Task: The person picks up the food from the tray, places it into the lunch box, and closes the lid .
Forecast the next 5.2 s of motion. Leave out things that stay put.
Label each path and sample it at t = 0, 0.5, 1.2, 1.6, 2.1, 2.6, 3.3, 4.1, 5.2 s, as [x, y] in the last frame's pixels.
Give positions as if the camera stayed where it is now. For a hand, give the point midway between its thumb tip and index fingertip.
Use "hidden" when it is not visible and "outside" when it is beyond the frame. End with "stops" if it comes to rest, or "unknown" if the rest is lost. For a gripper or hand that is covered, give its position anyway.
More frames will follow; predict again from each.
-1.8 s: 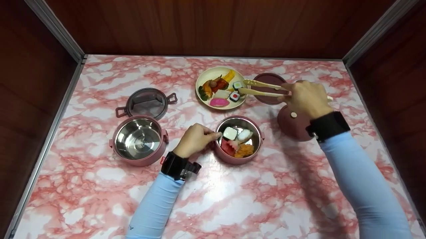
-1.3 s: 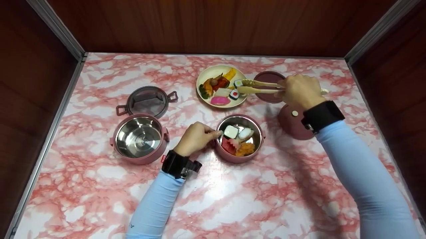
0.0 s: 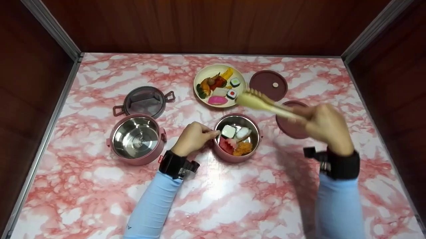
cream serving tongs: [276, 108] [278, 128] [276, 125] [281, 107] [276, 106] [259, 103] [237, 84] [262, 81] [281, 116]
right hand: [293, 112] [292, 130] [291, 127] [300, 115] [290, 112] [273, 107] [248, 87] [274, 81] [297, 114]

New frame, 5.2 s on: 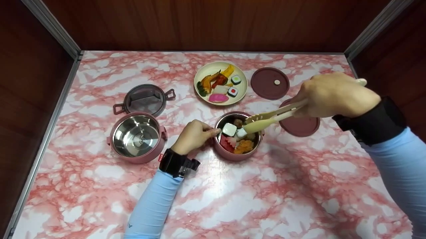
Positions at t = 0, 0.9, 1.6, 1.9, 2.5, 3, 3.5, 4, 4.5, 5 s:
cream serving tongs: [283, 114] [275, 96] [271, 92] [269, 92] [263, 92] [266, 91] [275, 114] [271, 138] [272, 132] [276, 112]
sushi roll with red center: [232, 92] [232, 92] [232, 92] [232, 92] [233, 92] [233, 95] [232, 118] [231, 143] [230, 147] [230, 147]
right hand: [299, 112] [288, 94] [281, 91] [278, 90] [271, 91] [277, 91] [286, 115] [282, 138] [285, 131] [290, 115]

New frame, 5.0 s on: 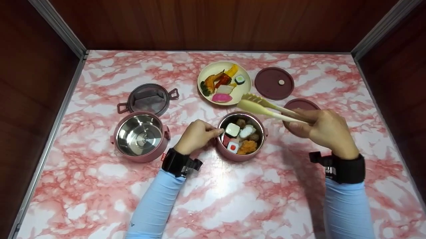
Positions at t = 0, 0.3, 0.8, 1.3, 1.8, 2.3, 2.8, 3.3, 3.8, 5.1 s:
cream serving tongs: [280, 113] [281, 107] [278, 100] [269, 91] [237, 84] [229, 82] [232, 89] [238, 84] [274, 99] [269, 130]
green broccoli floret: [205, 88] [205, 88] [205, 88] [205, 88] [205, 88] [205, 88] [210, 97] [209, 89] [235, 105] [229, 138]
right hand: [294, 115] [295, 110] [291, 104] [281, 93] [246, 87] [237, 86] [245, 90] [247, 84] [287, 99] [284, 129]

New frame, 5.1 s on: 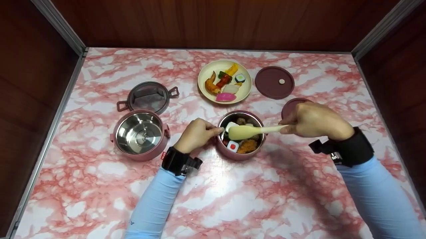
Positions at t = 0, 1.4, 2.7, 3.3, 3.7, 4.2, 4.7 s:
cream serving tongs: [270, 129] [276, 102] [276, 102] [277, 102] [273, 105] [266, 102] [261, 98]
pink steel-lined lunch box bowl: [140, 134] [140, 134] [140, 134] [140, 134] [141, 134] [156, 131] [174, 126]
left hand: [225, 130] [225, 130] [177, 113] [119, 123] [121, 126] [138, 122] [157, 115]
right hand: [284, 128] [291, 107] [291, 107] [289, 108] [287, 109] [278, 106] [270, 98]

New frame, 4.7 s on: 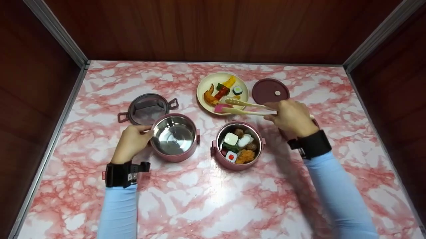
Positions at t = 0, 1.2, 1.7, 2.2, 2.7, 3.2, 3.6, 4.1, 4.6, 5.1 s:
cream serving tongs: [258, 110] [248, 101] [216, 119] [211, 118] [210, 118] [237, 87] [247, 90] [240, 99] [234, 101] [238, 99]
bright pink toy food piece: [222, 108] [206, 97] [178, 125] stops
right hand: [266, 110] [262, 101] [228, 117] [222, 117] [219, 118] [245, 85] [258, 91] [248, 99] [244, 104] [249, 100]

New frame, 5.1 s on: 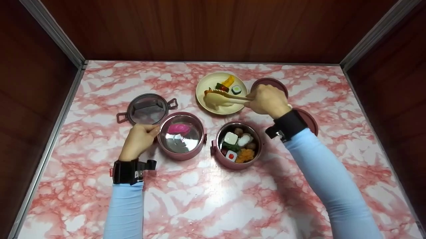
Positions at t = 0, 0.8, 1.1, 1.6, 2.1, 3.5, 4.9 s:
cream serving tongs: [237, 99] [249, 93] [253, 91] [221, 127] [209, 131] [217, 120] [256, 102]
orange-brown chicken wing: [211, 93] [221, 87] [217, 79] [186, 129] [180, 138] [180, 147] [180, 147]
right hand: [248, 100] [263, 100] [265, 95] [237, 124] [226, 128] [230, 120] [267, 102]

